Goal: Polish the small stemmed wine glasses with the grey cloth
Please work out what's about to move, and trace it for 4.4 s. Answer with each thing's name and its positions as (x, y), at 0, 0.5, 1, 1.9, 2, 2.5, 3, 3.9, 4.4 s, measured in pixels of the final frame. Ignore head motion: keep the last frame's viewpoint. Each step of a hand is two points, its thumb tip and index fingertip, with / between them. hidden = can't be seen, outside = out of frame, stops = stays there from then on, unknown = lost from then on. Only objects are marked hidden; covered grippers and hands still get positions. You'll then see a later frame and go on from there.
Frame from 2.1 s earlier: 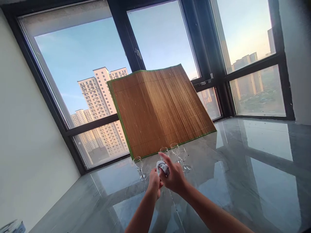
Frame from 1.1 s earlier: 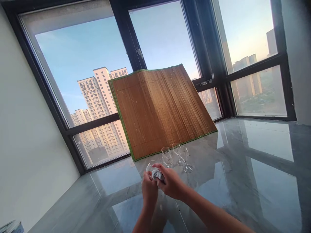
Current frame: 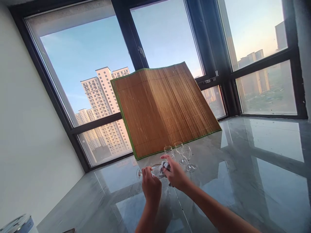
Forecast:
grey cloth: (165, 167) (166, 173) (164, 172) (165, 171) (168, 153) (205, 141) (205, 145) (202, 146) (200, 147)
small stemmed wine glass: (153, 172) (154, 171) (155, 172) (149, 169) (148, 168) (176, 173) (179, 177) (178, 174) (180, 172)
left hand: (151, 177)/(153, 171) (152, 176)/(155, 171) (160, 174)/(159, 174) (149, 171)/(147, 169) (153, 170)/(150, 168) (183, 188)/(177, 175) (177, 184)/(175, 171) (182, 183)/(174, 168) (183, 180)/(177, 167)
right hand: (164, 168)/(161, 160) (164, 174)/(159, 160) (167, 175)/(158, 160) (164, 169)/(160, 160) (170, 157)/(167, 149) (205, 143)/(208, 136) (204, 146)/(206, 141) (202, 147)/(202, 143) (201, 148)/(201, 143)

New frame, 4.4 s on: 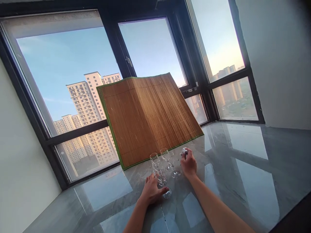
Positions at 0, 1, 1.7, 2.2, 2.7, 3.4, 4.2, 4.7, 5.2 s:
small stemmed wine glass: (162, 181) (163, 179) (160, 176) (155, 177) (149, 179) (122, 186) (121, 194) stops
small stemmed wine glass: (155, 162) (155, 162) (155, 162) (155, 162) (155, 162) (155, 162) (155, 162) (152, 162) (127, 195)
small stemmed wine glass: hidden hidden hidden hidden hidden (154, 172) (154, 172) (153, 171) (125, 214)
left hand: (168, 189)/(163, 175) (169, 185)/(165, 172) (166, 183)/(164, 173) (161, 184)/(159, 174) (158, 185)/(158, 174) (129, 193)/(126, 186) (160, 183)/(153, 174) (162, 178)/(160, 171) (138, 223)/(139, 203)

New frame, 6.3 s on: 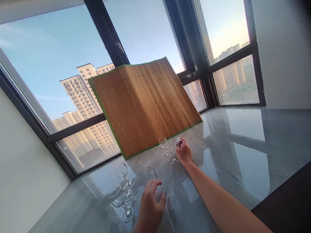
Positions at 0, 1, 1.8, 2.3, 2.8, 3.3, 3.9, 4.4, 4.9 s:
grey cloth: (179, 142) (179, 143) (179, 144) (178, 145) (177, 145) (176, 145) (167, 145) (159, 150) (159, 150)
small stemmed wine glass: (121, 202) (121, 202) (121, 202) (121, 202) (121, 202) (129, 203) (156, 165) (158, 165) (161, 164)
small stemmed wine glass: (164, 147) (158, 150) (141, 161) (138, 167) stops
small stemmed wine glass: (171, 152) (163, 157) (145, 168) (144, 174) (143, 178) stops
left hand: (161, 192)/(162, 184) (168, 162)/(168, 158) (152, 174)/(149, 167) (149, 182)/(145, 172) (131, 221)/(118, 215) (138, 202)/(134, 196) (158, 168)/(154, 160) (161, 167)/(157, 159) (162, 169)/(159, 160)
right hand: (179, 144)/(179, 139) (179, 144)/(179, 140) (179, 145)/(179, 141) (178, 146)/(178, 141) (177, 146)/(177, 142) (176, 146)/(176, 142) (168, 144)/(167, 144) (162, 149)/(162, 148) (161, 149)/(159, 149)

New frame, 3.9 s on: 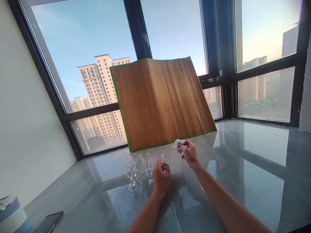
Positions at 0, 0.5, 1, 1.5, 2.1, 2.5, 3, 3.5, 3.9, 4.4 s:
grey cloth: (179, 145) (173, 148) (172, 148) (173, 153) (175, 148) (171, 148) (172, 154) (175, 160) (172, 153) (174, 155)
right hand: (181, 144)/(180, 144) (176, 147)/(176, 146) (174, 147)/(171, 147) (174, 151)/(173, 151) (177, 144)/(176, 145) (171, 151)/(168, 149) (172, 154)/(173, 158) (174, 155)/(173, 156) (171, 149)/(173, 148) (172, 150)/(172, 150)

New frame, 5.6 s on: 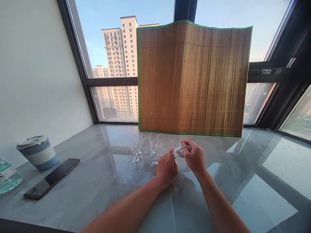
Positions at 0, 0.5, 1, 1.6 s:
grey cloth: (183, 150) (185, 147) (183, 149) (190, 145)

